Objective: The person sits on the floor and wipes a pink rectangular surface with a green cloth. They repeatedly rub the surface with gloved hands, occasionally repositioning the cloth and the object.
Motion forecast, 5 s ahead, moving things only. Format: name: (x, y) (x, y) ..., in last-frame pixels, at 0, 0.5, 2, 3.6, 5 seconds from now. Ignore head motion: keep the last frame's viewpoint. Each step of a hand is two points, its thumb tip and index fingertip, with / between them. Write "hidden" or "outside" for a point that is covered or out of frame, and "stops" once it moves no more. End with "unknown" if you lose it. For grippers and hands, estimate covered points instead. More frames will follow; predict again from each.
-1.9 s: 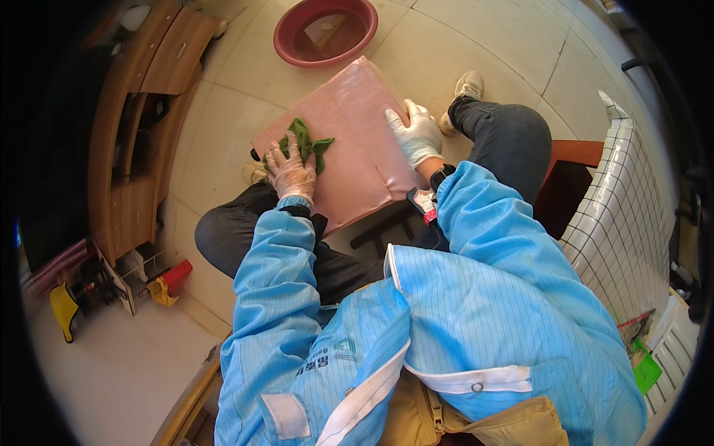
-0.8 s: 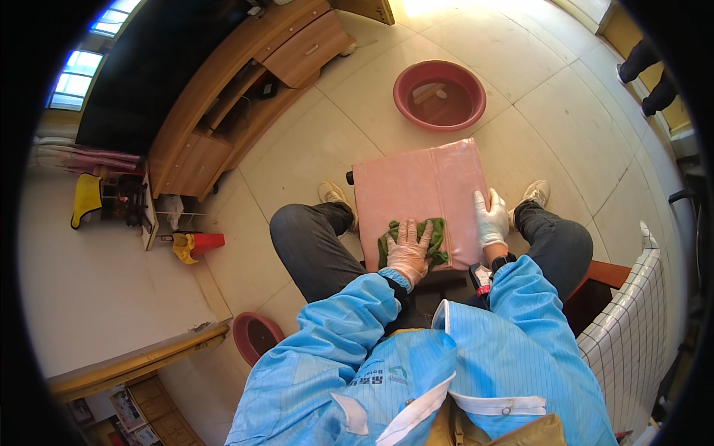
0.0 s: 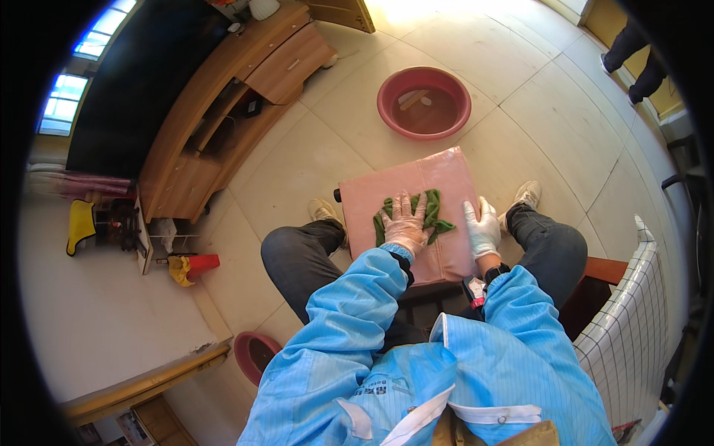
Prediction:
green cloth: (413, 216) (411, 200) hidden (391, 255) (420, 221)
left hand: (431, 231)/(422, 195) (430, 213)/(418, 179) unknown

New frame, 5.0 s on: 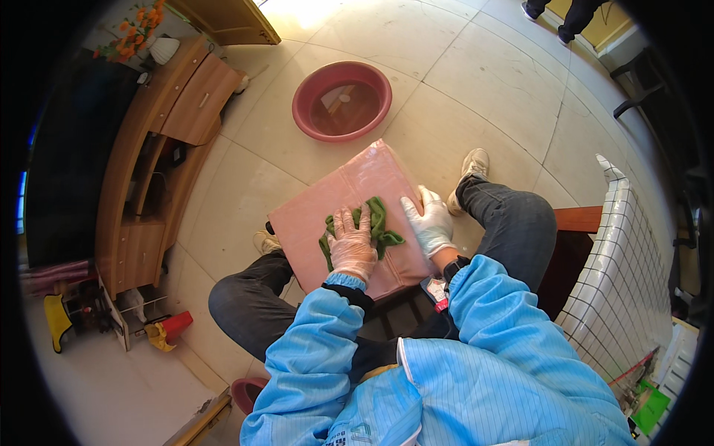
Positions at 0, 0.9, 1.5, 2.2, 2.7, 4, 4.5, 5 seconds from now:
green cloth: (363, 230) (349, 190) (336, 179) (322, 214) (349, 254) (345, 267) (330, 247) (316, 230)
left hand: (370, 245)/(365, 208) (354, 204)/(343, 168) (340, 194)/(325, 162) (328, 231)/(313, 197) (359, 274)/(346, 235) (345, 286)/(334, 248) (328, 264)/(317, 227) (314, 243)/(304, 209)

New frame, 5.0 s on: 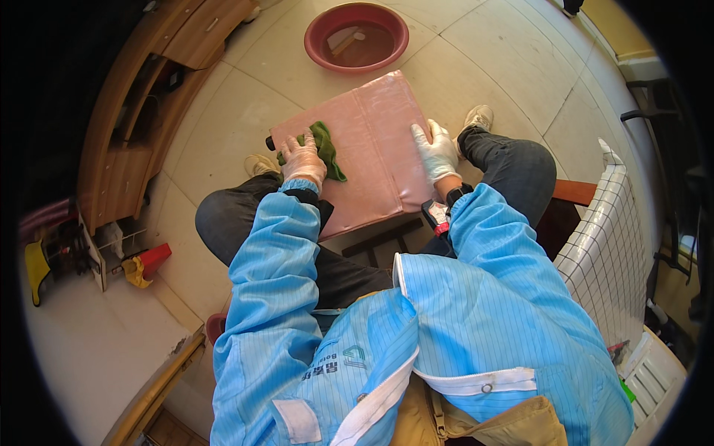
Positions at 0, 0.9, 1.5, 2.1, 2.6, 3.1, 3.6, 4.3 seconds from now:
green cloth: (316, 152) (304, 134) (320, 124) (336, 115) (345, 137) (352, 167) (363, 186) (365, 192)
left hand: (312, 165)/(306, 130) (299, 146)/(288, 117) unknown

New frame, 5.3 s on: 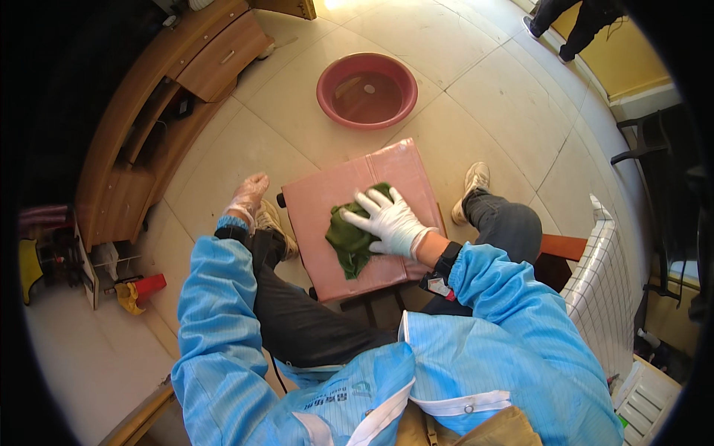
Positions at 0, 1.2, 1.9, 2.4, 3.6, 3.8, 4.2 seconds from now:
green cloth: (357, 227) (439, 148) (493, 161) (468, 190) (453, 175) (452, 180) (450, 188)
pink cube-shaped stool: (363, 221) (378, 222) (399, 203) (385, 203) (375, 209) stops
left hand: (271, 175)/(267, 175) (291, 180)/(299, 196) (336, 201)/(338, 204) (293, 208)/(298, 215) (311, 239)/(309, 249) (306, 235)/(303, 245) (303, 235)/(305, 245)
right hand: (374, 244)/(347, 211) (454, 135)/(442, 148) (515, 151)/(499, 151) (491, 180)/(478, 181) (463, 174)/(460, 176) (460, 183)/(454, 187) (461, 178)/(457, 187)

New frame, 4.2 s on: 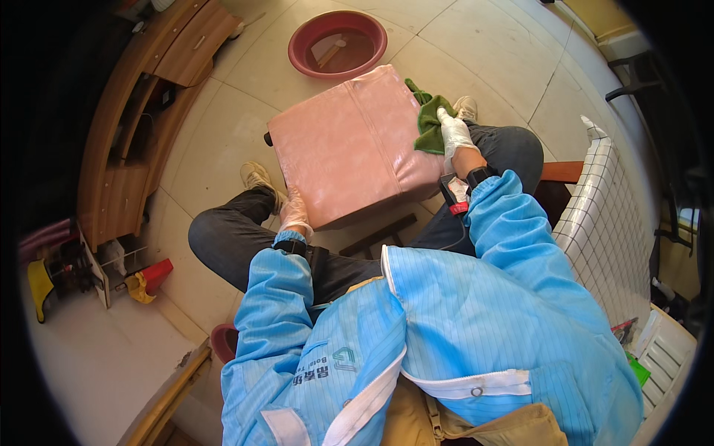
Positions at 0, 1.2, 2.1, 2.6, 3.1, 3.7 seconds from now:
green cloth: (430, 118) (395, 133) (408, 167) (402, 152) (393, 127) (390, 124)
pink cube-shaped stool: (355, 147) (345, 165) stops
right hand: (439, 106)/(438, 117) (378, 143)/(388, 105) (396, 199)/(394, 164) (389, 176)/(389, 142) (378, 140)/(379, 108) (371, 135)/(373, 103)

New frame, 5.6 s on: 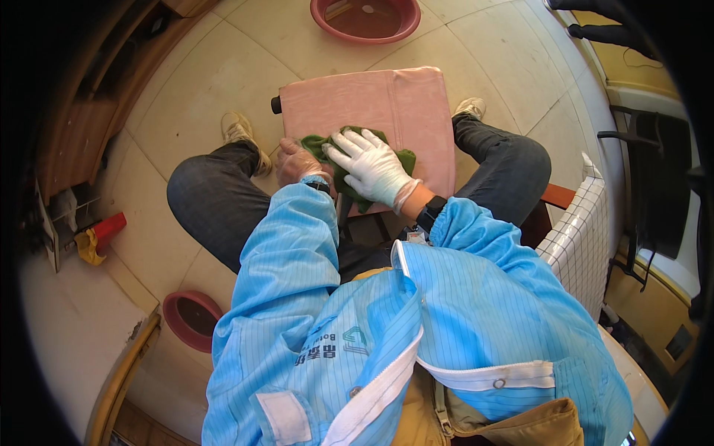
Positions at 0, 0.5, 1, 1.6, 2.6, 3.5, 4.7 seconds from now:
green cloth: (357, 162) (365, 151) (347, 129) (322, 127) (320, 123) (329, 137) (387, 160)
right hand: (349, 173)/(331, 147) (357, 140)/(358, 106) (335, 105)/(343, 70) (295, 105)/(293, 77) (297, 138)/(289, 114) (314, 141)/(300, 120) (374, 161)/(374, 131)

